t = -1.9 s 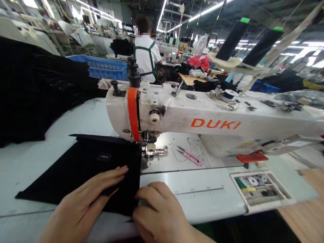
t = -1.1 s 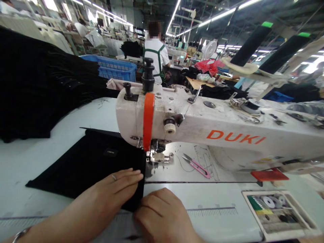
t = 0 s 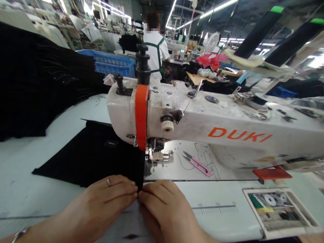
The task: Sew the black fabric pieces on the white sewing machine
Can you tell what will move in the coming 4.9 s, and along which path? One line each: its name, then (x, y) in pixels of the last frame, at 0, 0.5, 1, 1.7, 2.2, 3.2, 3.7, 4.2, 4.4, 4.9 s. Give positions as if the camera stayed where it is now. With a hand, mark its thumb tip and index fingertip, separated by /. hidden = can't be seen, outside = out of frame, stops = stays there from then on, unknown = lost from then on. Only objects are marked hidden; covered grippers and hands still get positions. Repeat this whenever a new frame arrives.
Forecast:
black fabric panel with label: (99, 155) (98, 136) (99, 123) (104, 152) (110, 178) (104, 208) (93, 213) (92, 215) (91, 211) (93, 211)
left hand: (119, 198)/(139, 200) (130, 165)/(142, 171) (134, 149)/(142, 155) unknown
right hand: (143, 202)/(137, 201) (147, 179)/(142, 172) (151, 166)/(144, 160) (159, 160)/(153, 161) (154, 164)/(150, 164) (145, 172)/(148, 171) outside outside outside outside

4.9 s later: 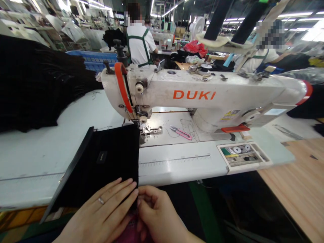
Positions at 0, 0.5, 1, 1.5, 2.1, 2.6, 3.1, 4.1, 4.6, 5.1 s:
black fabric panel with label: (105, 166) (105, 168) (106, 166) (105, 166) (106, 166) (109, 155) (111, 147) (108, 118) (107, 112) (105, 110)
right hand: (129, 196)/(125, 198) (126, 202)/(125, 203) (127, 209)/(132, 209) (129, 209)/(135, 212) (136, 214)/(136, 211) unknown

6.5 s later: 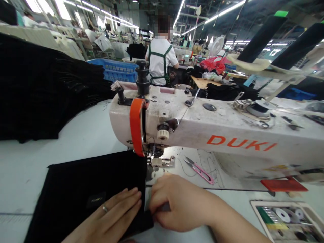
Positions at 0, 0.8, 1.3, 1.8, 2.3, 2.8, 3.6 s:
black fabric panel with label: (91, 189) (98, 153) (100, 145) (101, 146) (100, 149) (99, 150) (104, 141)
left hand: (129, 238)/(143, 208) (136, 178)/(145, 165) (127, 170)/(140, 169) (134, 169)/(139, 168) (139, 172)/(143, 171) (141, 172)/(144, 172) (140, 158)/(146, 161)
right hand: (155, 211)/(152, 222) (158, 182)/(145, 170) (162, 163)/(162, 167) (151, 176)/(162, 179) (152, 178)/(153, 174) (150, 179)/(150, 171) (154, 166)/(150, 167)

